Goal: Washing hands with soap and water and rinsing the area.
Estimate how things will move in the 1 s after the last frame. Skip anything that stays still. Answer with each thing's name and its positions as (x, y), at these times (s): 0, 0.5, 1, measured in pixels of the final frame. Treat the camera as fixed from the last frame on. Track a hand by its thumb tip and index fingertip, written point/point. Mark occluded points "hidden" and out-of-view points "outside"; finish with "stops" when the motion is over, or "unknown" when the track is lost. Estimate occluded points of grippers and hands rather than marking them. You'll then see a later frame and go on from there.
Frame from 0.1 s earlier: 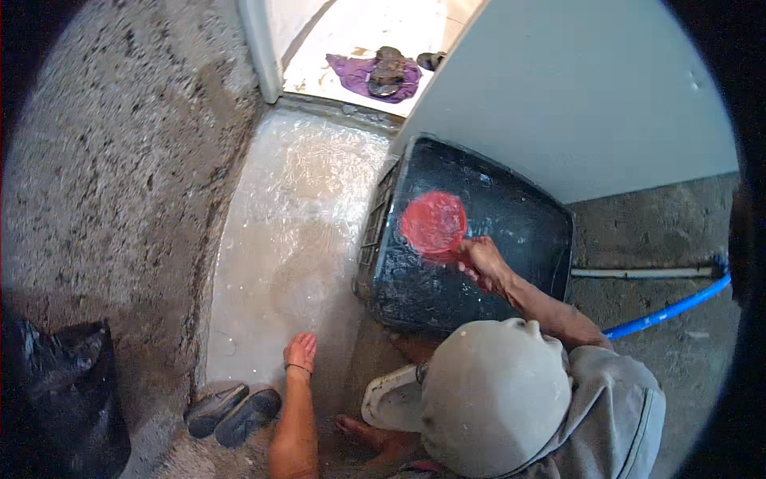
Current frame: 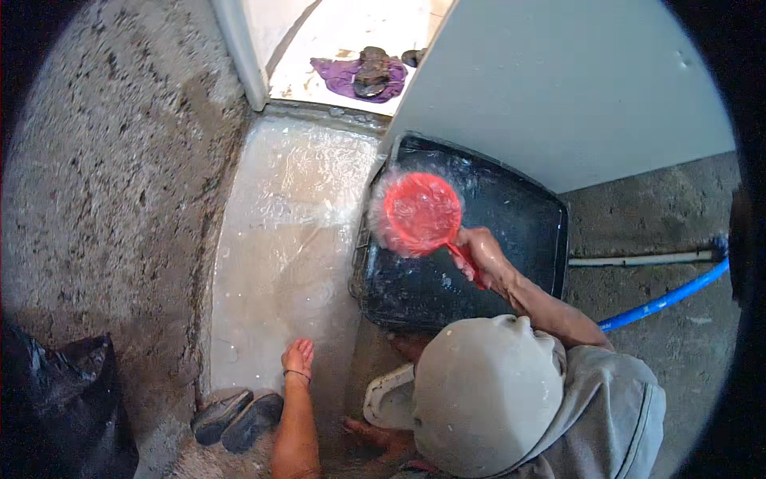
red plastic water dipper: (423, 213) (315, 171) (312, 160)
left hand: (295, 341)/(300, 338) (292, 348)/(297, 347) (291, 358)/(296, 359)
right hand: (454, 238)/(455, 254) (344, 194)/(336, 207) (307, 177)/(302, 176)

